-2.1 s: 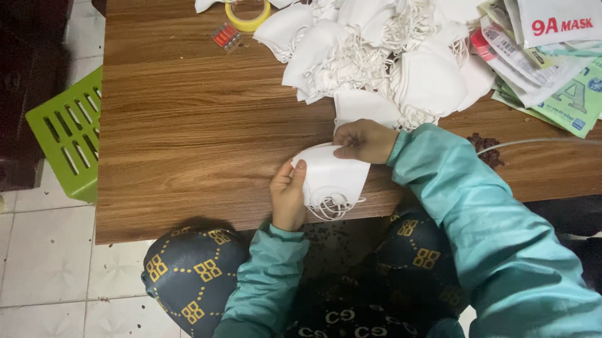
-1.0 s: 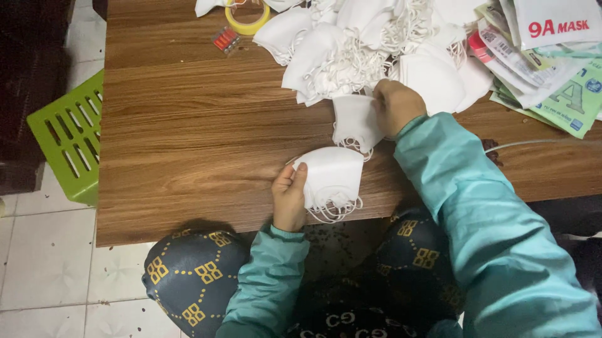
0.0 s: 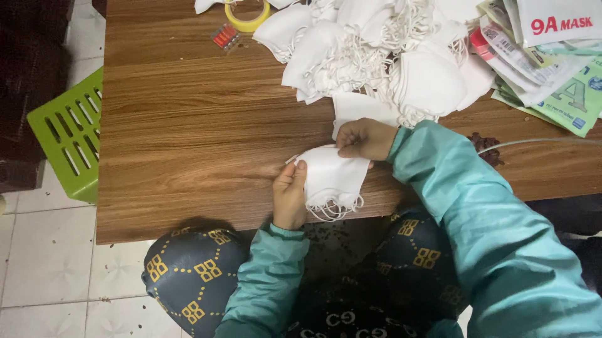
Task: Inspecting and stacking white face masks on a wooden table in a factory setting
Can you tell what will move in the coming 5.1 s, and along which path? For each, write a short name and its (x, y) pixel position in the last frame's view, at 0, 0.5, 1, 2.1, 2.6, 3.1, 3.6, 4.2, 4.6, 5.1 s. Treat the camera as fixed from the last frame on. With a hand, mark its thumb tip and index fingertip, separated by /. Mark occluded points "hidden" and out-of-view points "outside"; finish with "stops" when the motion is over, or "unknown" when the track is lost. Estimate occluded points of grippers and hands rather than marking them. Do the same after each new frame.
stack of white face masks: (333, 180) (333, 178) (332, 178) (329, 185) (329, 184) (336, 188) (329, 182) (353, 120) (360, 104) (357, 105)
white face mask: (362, 108) (355, 120) (353, 107) (334, 175) (343, 167) (338, 184) (277, 158) (292, 162) (320, 174) (321, 173)
left hand: (302, 162)/(306, 157) (306, 163)/(309, 158) (304, 163)/(308, 158) (302, 161)/(307, 156) (305, 167)/(293, 150) (301, 164)/(304, 161) (237, 169)/(241, 162) (264, 164)/(259, 154) (289, 163)/(292, 156) (296, 163)/(298, 155)
right hand: (340, 154)/(339, 149) (369, 125)/(372, 99) (366, 96)/(370, 81) (327, 158)/(327, 145) (332, 142)/(331, 136) (321, 158)/(322, 152) (322, 178)/(324, 144) (362, 125)/(370, 103) (374, 108)/(373, 82) (373, 102)/(374, 90)

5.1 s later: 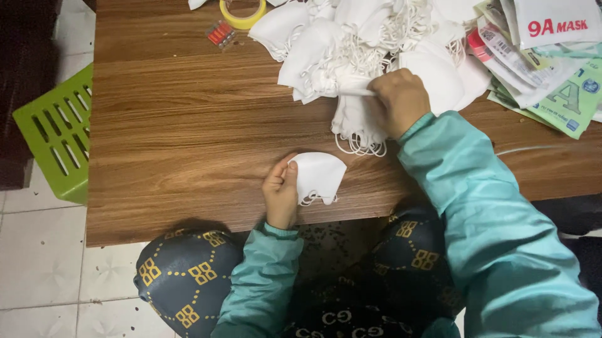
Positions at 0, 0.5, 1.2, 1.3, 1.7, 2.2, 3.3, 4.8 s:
white face mask: (318, 175) (307, 176) (309, 188) (309, 188) (307, 183) hidden hidden hidden
white face mask: (359, 88) (348, 158) (335, 179) (334, 178) (322, 179) (327, 182) (325, 173) hidden
white face mask: hidden (366, 102) (366, 102) (366, 102) (366, 102) (366, 102) (359, 101) (321, 175)
right hand: (370, 102)/(371, 90) (343, 142)/(336, 130) (322, 165)/(319, 151) (320, 163)/(317, 148) (312, 159)/(311, 151) (318, 160)/(318, 155) (375, 97)/(371, 92) (479, 156)/(484, 148)

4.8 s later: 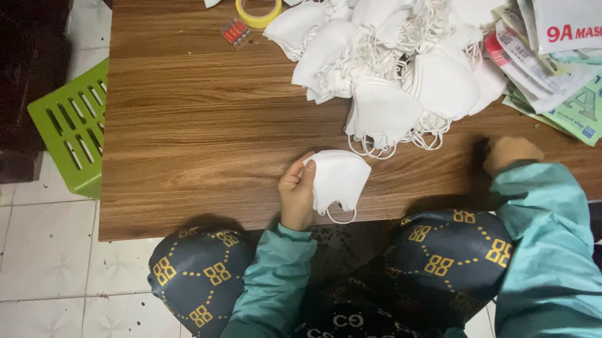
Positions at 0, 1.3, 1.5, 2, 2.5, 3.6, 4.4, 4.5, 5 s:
white face mask: (384, 108) (370, 108) (371, 108) (371, 107) (344, 173) (336, 178) hidden hidden hidden
white face mask: hidden hidden hidden hidden (381, 104) (371, 110) (356, 153) (350, 164) (339, 178)
left hand: (312, 163)/(315, 155) (313, 169)/(311, 156) (316, 170)/(317, 160) (315, 171)/(317, 161) (311, 159)/(318, 157) (311, 163)/(316, 161) (297, 165)/(304, 159) (299, 162)/(306, 156) (303, 162)/(311, 155)
right hand: (492, 162)/(497, 154) (388, 119)/(392, 92) (394, 115)/(393, 97) (391, 99)/(392, 94) (348, 147)/(345, 142) (392, 117)/(391, 100) (363, 126)/(363, 119) (355, 136)/(353, 132) (339, 155)/(339, 151)

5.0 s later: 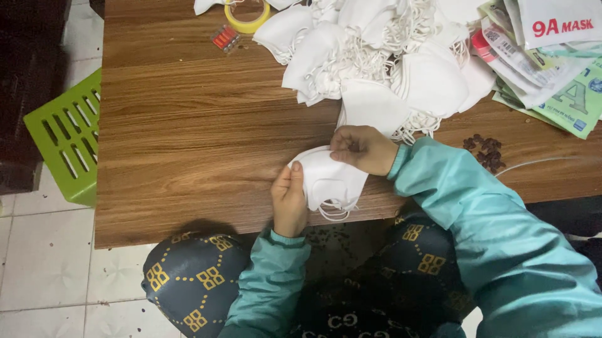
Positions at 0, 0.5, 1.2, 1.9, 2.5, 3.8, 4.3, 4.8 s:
white face mask: (371, 104) (371, 104) (365, 109) (365, 109) (367, 109) (338, 179) (338, 183) (334, 183)
left hand: (296, 163)/(304, 155) (299, 162)/(305, 156) (302, 162)/(307, 155) (301, 161)/(306, 155) (302, 162)/(306, 157) (303, 164)/(308, 158) (306, 170)/(296, 150) (305, 170)/(291, 149)
right hand: (332, 155)/(332, 151) (369, 118)/(371, 100) (380, 113)/(379, 95) (386, 101)/(386, 101) (382, 96)/(383, 92) (386, 121)/(380, 92) (388, 109)/(384, 97) (383, 119)/(385, 103)

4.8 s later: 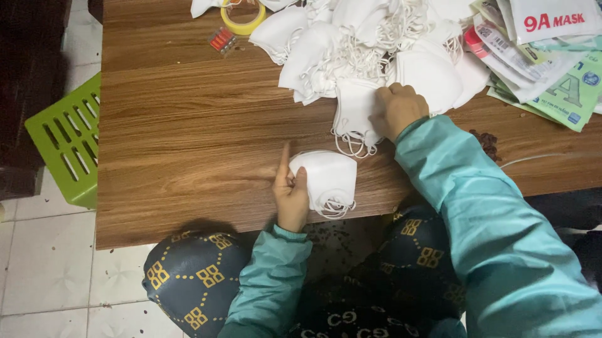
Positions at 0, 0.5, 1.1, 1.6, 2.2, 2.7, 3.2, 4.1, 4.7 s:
white face mask: (358, 107) (359, 108) (359, 107) (341, 141) (333, 181) (332, 182) (332, 181) (334, 179) hidden
white face mask: hidden hidden hidden (356, 100) (356, 100) (357, 108) (356, 109) (349, 111) (331, 173)
left hand: (303, 169)/(289, 148) (305, 169)/(308, 156) (306, 169)/(311, 159) (300, 161)/(309, 157) (303, 165)/(309, 159) (299, 165)/(306, 159) (300, 164)/(307, 160) (303, 166)/(306, 153) (289, 160)/(304, 151)
right hand: (379, 117)/(381, 101) (383, 115)/(382, 99) (386, 111)/(382, 98) (354, 125)/(354, 117) (359, 123)/(362, 106) (379, 116)/(377, 93) (380, 111)/(380, 103) (367, 99)/(369, 95) (340, 153)/(339, 150)

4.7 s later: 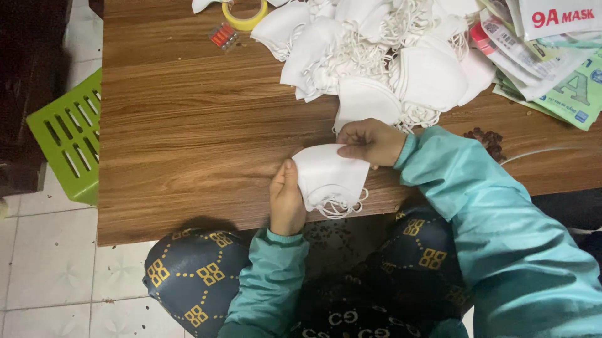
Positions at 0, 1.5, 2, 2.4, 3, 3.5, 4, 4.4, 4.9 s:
white face mask: (367, 100) (360, 100) (341, 152) (331, 173) (341, 163) (332, 174) (339, 180) stops
left hand: (289, 158)/(305, 150) (297, 160)/(309, 156) (294, 157)/(306, 152) (288, 156)/(302, 149) (275, 159)/(290, 153) (291, 155)/(304, 151) (307, 161)/(316, 157) stops
right hand: (341, 152)/(340, 148) (375, 91)/(379, 84) (350, 129)/(349, 124) (334, 148)/(333, 143) (347, 136)/(348, 126) (335, 151)/(337, 144) (376, 117)/(381, 93) (380, 115)/(381, 89) (386, 91)/(386, 77)

